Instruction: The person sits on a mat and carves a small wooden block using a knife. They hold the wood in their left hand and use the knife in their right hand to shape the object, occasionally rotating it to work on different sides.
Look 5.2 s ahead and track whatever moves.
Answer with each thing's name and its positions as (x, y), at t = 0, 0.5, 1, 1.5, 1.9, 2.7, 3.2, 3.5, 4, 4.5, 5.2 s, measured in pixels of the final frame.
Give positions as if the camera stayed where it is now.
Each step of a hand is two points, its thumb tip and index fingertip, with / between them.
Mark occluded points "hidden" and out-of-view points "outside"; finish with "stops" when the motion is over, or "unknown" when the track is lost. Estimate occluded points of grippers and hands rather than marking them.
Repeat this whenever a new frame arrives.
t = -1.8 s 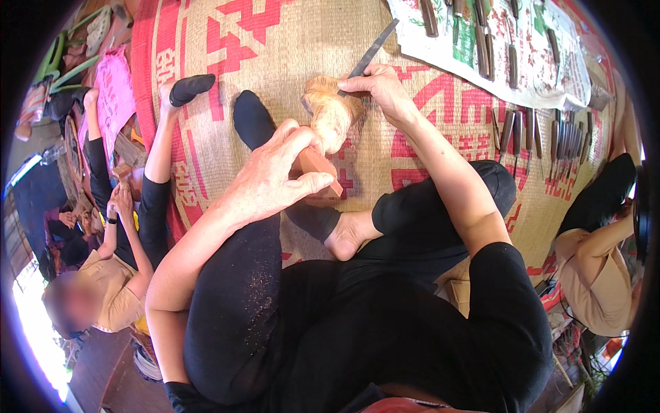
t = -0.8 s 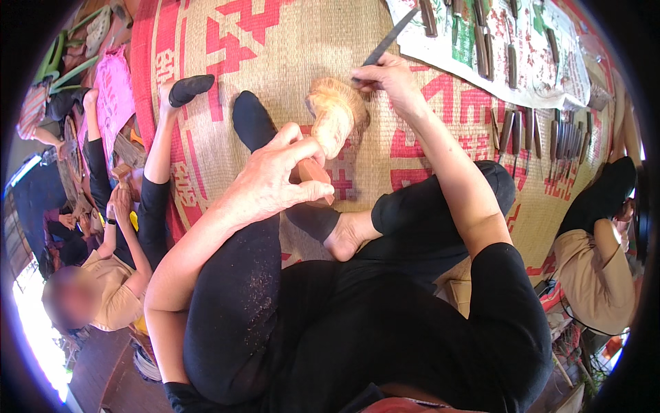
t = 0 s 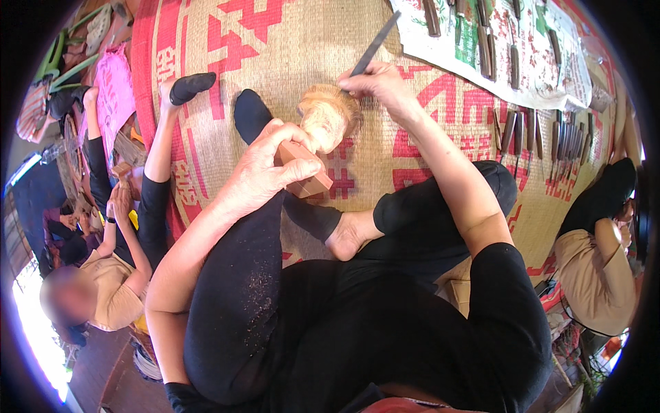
carved wooden figurine with square block end: (321, 132) (324, 133) (325, 134) (326, 135) (324, 139) (328, 140) (332, 141) (333, 141) (333, 141) (331, 142) (314, 139)
flat dark metal carving knife: (372, 50) (365, 58) (372, 53) (387, 49) (387, 47) (378, 48) (354, 56) (363, 51) (358, 56) (369, 55) (359, 78)
left hand: (320, 170)/(308, 151) (325, 173)/(312, 151) (325, 175)/(312, 153) (324, 189)/(314, 169) (319, 206)/(318, 179) (321, 209)/(332, 182) (324, 214)/(336, 186) (325, 218)/(337, 188) (326, 216)/(338, 186) (320, 214)/(333, 185) (308, 196)/(314, 169)
right hand: (346, 77)/(347, 78) (337, 89)/(340, 89) (347, 79)/(348, 82) (355, 71)/(354, 72) (356, 73)/(354, 74) (348, 79)/(347, 77) (338, 87)/(337, 85) (340, 85)/(339, 83) (339, 88)/(340, 86) (351, 73)/(351, 68) (362, 95)/(367, 94)

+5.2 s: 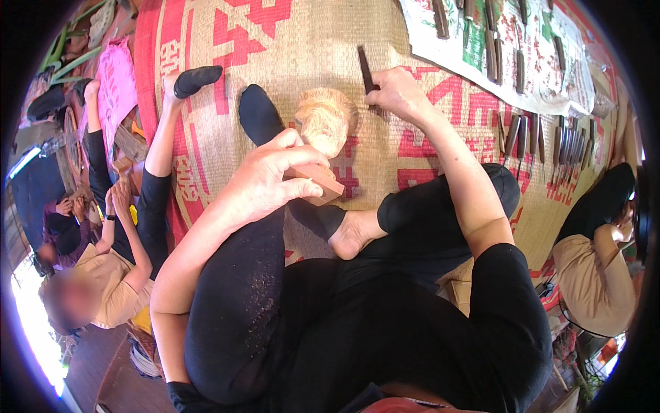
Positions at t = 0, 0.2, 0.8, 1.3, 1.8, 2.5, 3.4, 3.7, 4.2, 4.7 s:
carved wooden figurine with square block end: (323, 136) (319, 136) (323, 136) (328, 136) (330, 136) (336, 136) (337, 136) (338, 136) (343, 136) (347, 136)
flat dark metal carving knife: (367, 76) (380, 60) (370, 67) (374, 62) (393, 49) (388, 47) (375, 51) (386, 47) (384, 46) (365, 53)
left hand: (315, 193)/(321, 166) (313, 193)/(320, 160) (316, 197)/(329, 163) (318, 197)/(332, 170) (312, 200)/(332, 175) (316, 199)/(337, 184) (317, 202)/(337, 185) (320, 201)/(334, 187) (321, 206)/(339, 190) (325, 204)/(337, 194)
right hand: (369, 94)/(374, 93) (361, 81)/(364, 78) (352, 83)/(352, 83) (354, 76)/(355, 77) (363, 69)/(364, 66) (359, 70)/(359, 70) (354, 75)/(355, 74) (359, 71)/(358, 69) (359, 70)/(359, 68) (349, 78)/(350, 76)

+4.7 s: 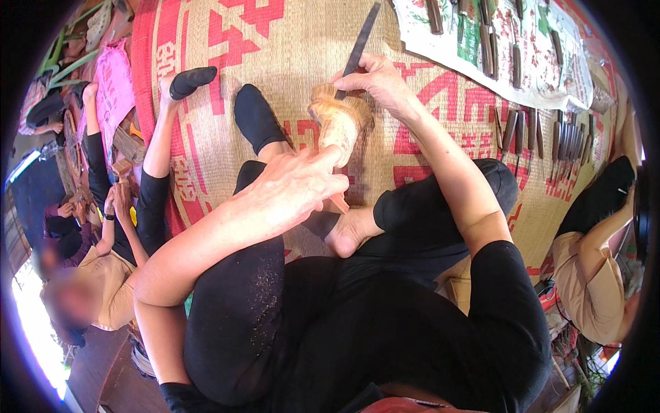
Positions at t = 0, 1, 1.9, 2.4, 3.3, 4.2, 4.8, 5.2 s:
carved wooden figurine with square block end: (339, 134) (340, 134) (285, 92) (248, 80) (261, 111) (316, 137) (312, 147) (305, 147)
flat dark metal carving knife: (358, 51) (384, 40) (396, 37) (396, 38) (385, 44) (387, 44) (344, 71) (349, 75)
left hand: (319, 202)/(330, 192) (319, 203)/(331, 193) (259, 91)/(258, 71) (192, 83)/(208, 71) (210, 142)/(220, 111) (306, 199)/(324, 168) (314, 195)/(332, 164) (322, 193)/(341, 163)
right hand: (342, 76)/(343, 74) (355, 67)/(355, 64) (371, 53)/(372, 54) (372, 54)/(374, 54) (364, 66)/(366, 65) (366, 63)/(369, 64) (351, 108)/(335, 92) (356, 107)/(337, 90)

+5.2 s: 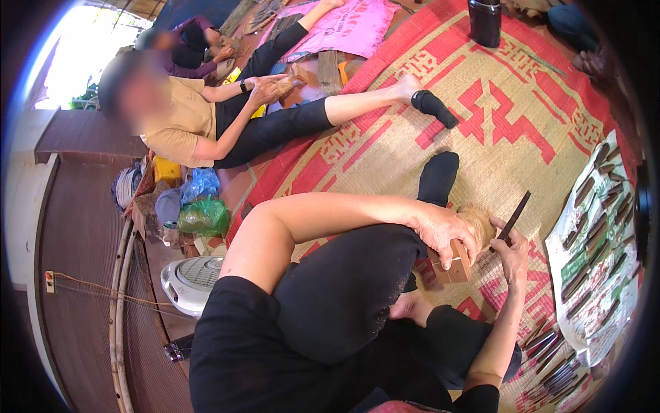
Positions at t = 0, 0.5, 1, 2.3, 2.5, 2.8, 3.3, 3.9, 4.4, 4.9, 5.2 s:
carved wooden figurine with square block end: (464, 235) (468, 234) (469, 235) (471, 235) (471, 234) (470, 235) (471, 235) (471, 234) (472, 234) (479, 228) (497, 215)
flat dark metal carving knife: (511, 222) (512, 222) (513, 222) (514, 222) (514, 222) (513, 221) (513, 221) (513, 221) (512, 218) (519, 216) (540, 211)
left hand: (444, 270)/(468, 266) (447, 270)/(472, 265) (447, 270)/(471, 261) (450, 269)/(471, 256) (450, 269)/(471, 256) (448, 268)/(471, 255) (449, 268)/(471, 255) (449, 269)/(473, 255) (451, 268)/(473, 254) (477, 242)/(485, 223) (480, 220)/(478, 213)
right hand: (496, 243)/(497, 222) (496, 242)/(497, 220) (497, 242)/(498, 220) (497, 240)/(498, 218) (497, 240)/(498, 219) (496, 240)/(498, 218) (496, 240)/(497, 218) (496, 240)/(497, 217) (496, 240)/(497, 218) (500, 237)/(501, 220) (519, 229)/(521, 220)

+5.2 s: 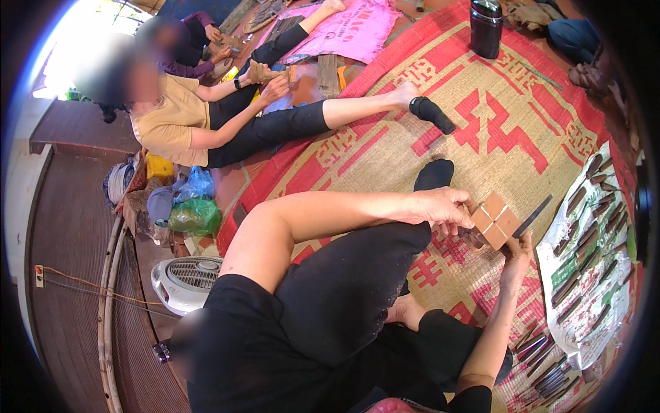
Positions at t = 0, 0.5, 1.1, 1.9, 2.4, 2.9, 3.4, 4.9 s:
carved wooden figurine with square block end: (489, 222) (493, 223) (497, 222) (510, 197) (494, 202) (464, 216) (454, 208) (463, 104)
flat dark metal carving knife: (531, 219) (514, 194) (521, 192) (547, 173) (545, 200) (480, 245) (457, 244) (523, 224)
left hand: (473, 226)/(471, 220) (473, 226)/(470, 224) (472, 222)/(479, 215) (460, 169)/(460, 167) (443, 132)/(474, 173) (455, 167)/(462, 178) (461, 171)/(472, 165) (450, 121)/(470, 47)
right hand: (510, 236)/(513, 227) (511, 231)/(507, 222) (522, 235)/(517, 223) (546, 231)/(545, 211) (537, 258)/(533, 229) (483, 282)/(491, 255) (463, 269)/(472, 247) (512, 236)/(507, 232)

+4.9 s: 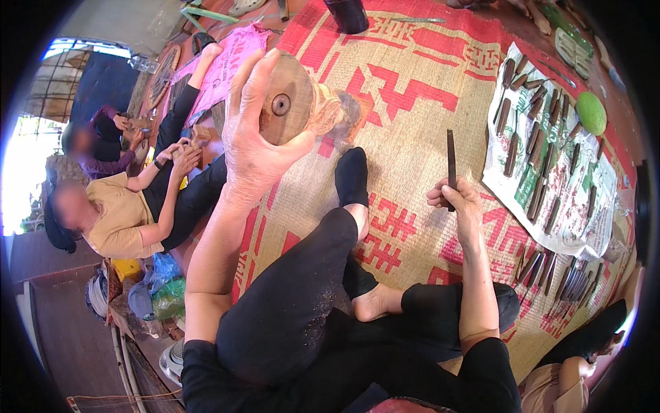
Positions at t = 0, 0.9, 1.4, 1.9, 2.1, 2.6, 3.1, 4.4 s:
carved wooden figurine with square block end: (304, 105) (404, 177) (424, 186) (406, 192) (394, 177) (373, 172) (386, 182) (391, 182)
flat dark metal carving knife: (452, 169) (477, 167) (472, 168) (423, 167) (463, 158) (450, 161) (452, 172) (465, 177)
left hand: (306, 125)/(278, 52) (353, 142)/(382, 148) (391, 160)/(394, 161) (403, 205)/(413, 162) (382, 179)/(380, 144) (360, 159)/(351, 137) (372, 173)/(356, 152) (375, 177)/(369, 157)
right hand: (446, 186)/(440, 186) (464, 189)/(452, 174) (449, 194)/(447, 177) (425, 191)/(423, 178) (455, 179)/(452, 174) (456, 177)/(448, 170) (437, 180)/(434, 178) (445, 176)/(442, 176)

